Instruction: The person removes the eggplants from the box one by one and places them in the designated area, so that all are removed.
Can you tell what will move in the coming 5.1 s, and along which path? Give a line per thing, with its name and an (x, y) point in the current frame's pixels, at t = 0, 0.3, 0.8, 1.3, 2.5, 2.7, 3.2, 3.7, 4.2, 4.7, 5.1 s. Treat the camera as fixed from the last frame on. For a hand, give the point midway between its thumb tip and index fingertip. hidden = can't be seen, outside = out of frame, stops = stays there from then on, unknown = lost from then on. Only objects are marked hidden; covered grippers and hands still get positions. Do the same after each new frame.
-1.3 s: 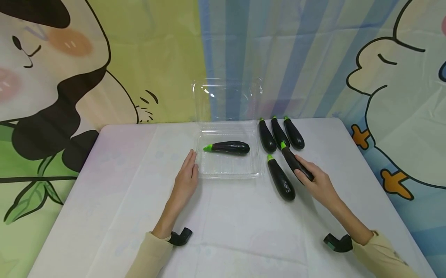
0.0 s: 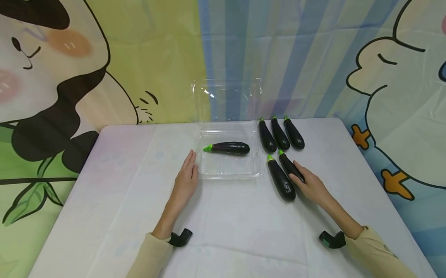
dark purple eggplant with green stem: (292, 170) (291, 170) (292, 170) (300, 175) stops
right hand: (292, 169) (292, 169) (292, 169) (301, 160) (266, 152) (247, 151) (225, 149) (219, 148) stops

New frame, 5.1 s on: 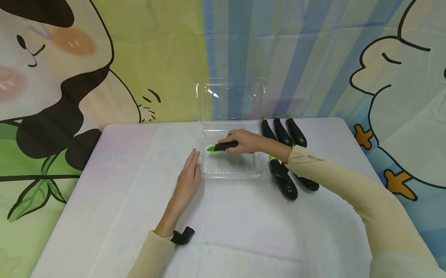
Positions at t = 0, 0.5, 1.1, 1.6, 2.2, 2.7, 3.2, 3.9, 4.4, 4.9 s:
dark purple eggplant with green stem: (229, 144) (232, 147) (246, 155) (271, 156) (302, 156) (312, 159) (313, 161) (311, 163) stops
right hand: (221, 147) (228, 147) (242, 155) (271, 155) (301, 154) (314, 156) (314, 160) (311, 162) stops

